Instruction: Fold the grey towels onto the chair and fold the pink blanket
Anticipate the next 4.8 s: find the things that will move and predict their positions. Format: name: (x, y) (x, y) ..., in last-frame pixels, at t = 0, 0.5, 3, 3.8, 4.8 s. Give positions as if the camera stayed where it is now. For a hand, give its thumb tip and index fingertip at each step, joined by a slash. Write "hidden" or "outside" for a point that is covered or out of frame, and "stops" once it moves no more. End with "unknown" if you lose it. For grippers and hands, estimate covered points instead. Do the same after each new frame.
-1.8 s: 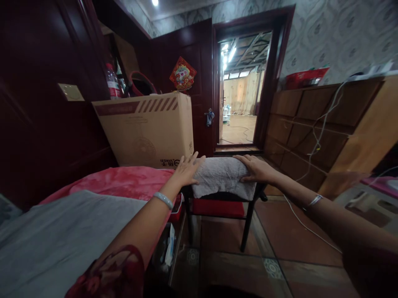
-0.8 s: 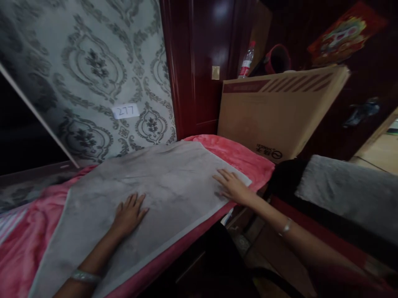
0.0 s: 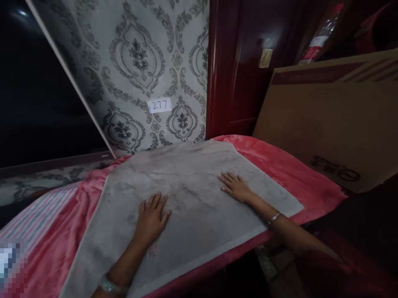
grey towel with pink embroidery: (177, 199) (183, 188) (198, 192) (192, 188) (193, 185)
left hand: (167, 210)/(166, 197) (150, 184)/(145, 179) unknown
right hand: (222, 188)/(217, 178) (236, 161)/(238, 154) (250, 159)/(250, 162) (242, 161)/(239, 158) (246, 157)/(243, 157)

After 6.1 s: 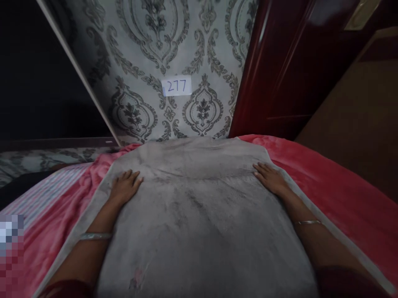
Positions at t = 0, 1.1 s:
grey towel with pink embroidery: (198, 197) (190, 187)
left hand: (140, 179)/(138, 172) (145, 155)/(141, 147)
right hand: (253, 173)/(252, 166) (227, 150)/(228, 143)

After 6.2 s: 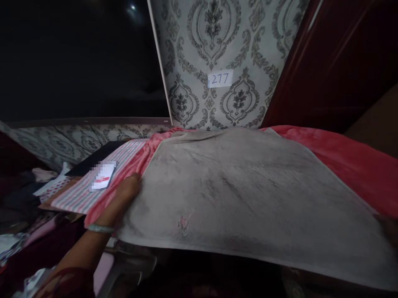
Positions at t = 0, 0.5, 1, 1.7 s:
grey towel with pink embroidery: (230, 182) (229, 182) (226, 182) (218, 170)
left hand: (145, 182)/(140, 180) (132, 195)/(130, 187) (129, 195)/(130, 183) (218, 164)/(218, 155)

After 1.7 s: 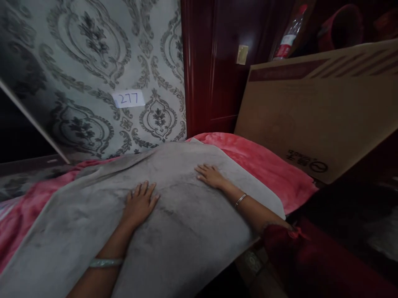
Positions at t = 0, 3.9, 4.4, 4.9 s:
left hand: (156, 196)/(154, 185) (70, 185)/(67, 182) (115, 213)/(113, 201) (75, 221)/(68, 212)
right hand: (199, 175)/(197, 168) (216, 173)/(215, 165) unknown

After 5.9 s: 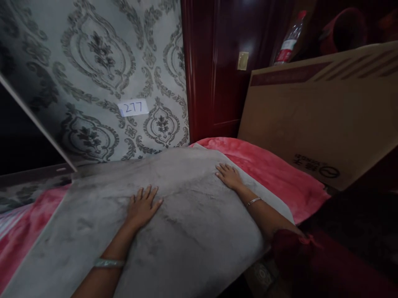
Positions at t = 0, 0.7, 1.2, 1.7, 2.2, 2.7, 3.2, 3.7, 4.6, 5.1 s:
grey towel with pink embroidery: (162, 207) (160, 198) (159, 193) (157, 187) (152, 220) stops
left hand: (160, 200)/(156, 188) (159, 202)/(156, 190) (159, 205)/(157, 191) (160, 204)/(156, 191) (160, 201)/(156, 189) (161, 200)/(159, 188) (133, 226)/(135, 208) (90, 244)/(88, 228) (140, 212)/(137, 198) (165, 212)/(163, 195)

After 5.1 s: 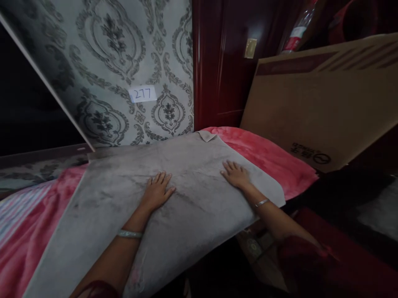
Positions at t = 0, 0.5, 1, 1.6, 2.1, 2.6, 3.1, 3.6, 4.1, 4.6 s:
left hand: (173, 187)/(170, 175) (172, 186)/(169, 174) (171, 185)/(169, 174) (174, 186)/(174, 175) (205, 219)/(207, 197) (198, 177)/(196, 166) (207, 191)/(211, 186) (188, 180)/(186, 169) (195, 191)/(194, 177) (175, 212)/(177, 194)
right hand: (221, 171)/(222, 164) (214, 166)/(215, 158) (237, 162)/(239, 156) (236, 177)/(233, 166) (209, 175)/(206, 166) (210, 172)/(207, 164) (210, 170)/(207, 164) (224, 177)/(228, 168) (207, 176)/(204, 166) (200, 181)/(197, 172)

